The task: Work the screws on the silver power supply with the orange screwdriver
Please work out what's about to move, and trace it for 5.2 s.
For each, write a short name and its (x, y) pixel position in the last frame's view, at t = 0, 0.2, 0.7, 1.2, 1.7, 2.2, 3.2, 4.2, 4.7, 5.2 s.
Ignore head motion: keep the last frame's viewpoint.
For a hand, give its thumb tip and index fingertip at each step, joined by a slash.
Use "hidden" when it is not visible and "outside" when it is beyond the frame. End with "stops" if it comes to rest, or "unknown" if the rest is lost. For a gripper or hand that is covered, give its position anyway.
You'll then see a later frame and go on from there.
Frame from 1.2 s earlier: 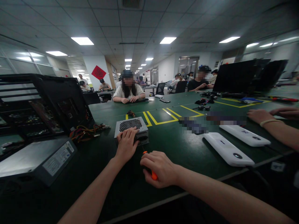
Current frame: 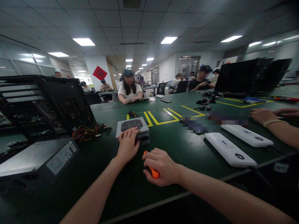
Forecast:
left hand: (137, 140)/(140, 131) (137, 140)/(140, 131) (137, 140)/(140, 131) (137, 141)/(139, 131) (137, 140)/(139, 131) (137, 140)/(139, 131) (137, 140)/(139, 131) (137, 141)/(139, 131) (137, 140)/(139, 131) (137, 141)/(140, 140)
right hand: (146, 173)/(147, 169) (145, 176)/(144, 168) (149, 174)/(147, 169) (152, 179)/(151, 175) (146, 172)/(144, 166) (147, 168)/(143, 162) (147, 170)/(144, 165) (150, 171)/(143, 167) (144, 174)/(143, 160) (144, 170)/(144, 163)

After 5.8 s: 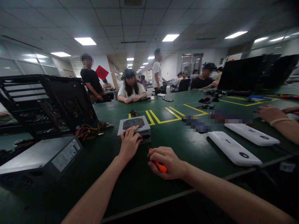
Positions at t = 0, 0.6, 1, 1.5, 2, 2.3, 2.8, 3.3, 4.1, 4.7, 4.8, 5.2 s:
orange screwdriver: (155, 160) (161, 155) (160, 158) (160, 157) (160, 157) (160, 157) (162, 154) (161, 158) (160, 158) (160, 161) (159, 161) (160, 157)
right hand: (151, 164)/(152, 164) (156, 158)/(156, 158) (157, 160)/(156, 159) (157, 159)/(157, 159) (158, 159)/(157, 159) (158, 160)/(157, 158) (159, 157)/(158, 152) (159, 162)/(157, 158) (158, 161)/(156, 157) (157, 163)/(156, 159) (156, 162)/(156, 159) (156, 161)/(155, 155)

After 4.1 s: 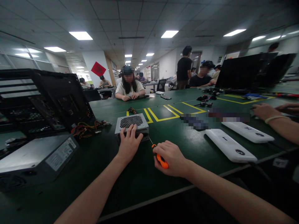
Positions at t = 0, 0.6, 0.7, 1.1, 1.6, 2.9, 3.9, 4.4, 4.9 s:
orange screwdriver: (158, 156) (158, 159) (157, 159) (157, 154) (158, 155) (157, 155) (151, 160) (149, 162) (158, 127)
left hand: (139, 137)/(141, 136) (138, 136)/(139, 135) (138, 136)/(139, 135) (137, 137)/(139, 137) (138, 138)/(139, 138) (146, 141)/(150, 137) (143, 143)/(146, 139) (143, 144)/(147, 139) (141, 136)/(145, 137)
right hand: (156, 159)/(154, 155) (154, 161)/(154, 157) (153, 160)/(153, 157) (154, 159)/(153, 153) (154, 158)/(154, 154) (154, 158)/(153, 154) (151, 162)/(149, 160) (148, 164)/(146, 162) (154, 128)/(154, 127)

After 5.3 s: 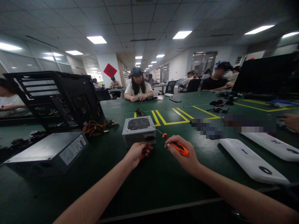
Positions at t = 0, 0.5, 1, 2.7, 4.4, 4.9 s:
orange screwdriver: (174, 143) (159, 121) (147, 117) (138, 125) (78, 146) (101, 101)
silver power supply with honeycomb grille: (139, 130) (139, 130) (129, 134) (115, 140) (111, 141) (111, 141)
large gray power supply with white label: (49, 154) (49, 154) (49, 154) (49, 154) (46, 153) (56, 106)
left hand: (146, 144)/(150, 144) (150, 150)/(153, 152) (133, 148)/(133, 146) (92, 153)/(93, 158) (13, 158)/(17, 160) (3, 96)/(24, 99)
right hand: (168, 146)/(167, 145) (154, 120)/(154, 119) (143, 115)/(143, 114) (134, 123)/(136, 121) (56, 152)/(69, 145) (83, 107)/(89, 101)

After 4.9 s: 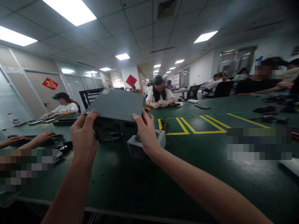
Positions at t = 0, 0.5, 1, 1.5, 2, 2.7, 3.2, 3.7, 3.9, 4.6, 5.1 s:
orange screwdriver: (147, 110) (231, 144) (232, 133) hidden hidden hidden hidden hidden (119, 136) (125, 151) (122, 154)
silver power supply with honeycomb grille: (144, 145) (144, 145) (144, 145) (148, 142) (122, 128) (98, 151) (85, 158) (88, 156) (92, 154) stops
large gray power supply with white label: (116, 114) (200, 138) (199, 147) (194, 148) stops
left hand: (99, 108)/(103, 109) (186, 135)/(184, 131) (169, 146)/(163, 134) (155, 154)/(138, 137) (125, 147)/(112, 130) (87, 158)/(82, 149) (70, 162)/(66, 154) (81, 166)/(74, 157) (78, 166)/(75, 158) (83, 186)/(98, 175) (96, 176)/(104, 169)
right hand: (136, 115)/(137, 110) (221, 138)/(215, 136) (213, 136)/(214, 129) unknown

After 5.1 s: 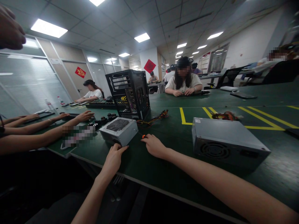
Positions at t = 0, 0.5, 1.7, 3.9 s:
orange screwdriver: (144, 137) (142, 141) (211, 166) (235, 161)
left hand: (122, 150)/(129, 147) (126, 151)/(127, 152) (153, 149)/(153, 143) (164, 124)/(159, 117)
right hand: (147, 142)/(141, 140) (143, 147)/(140, 146) (221, 178)/(210, 174) (248, 172)/(231, 169)

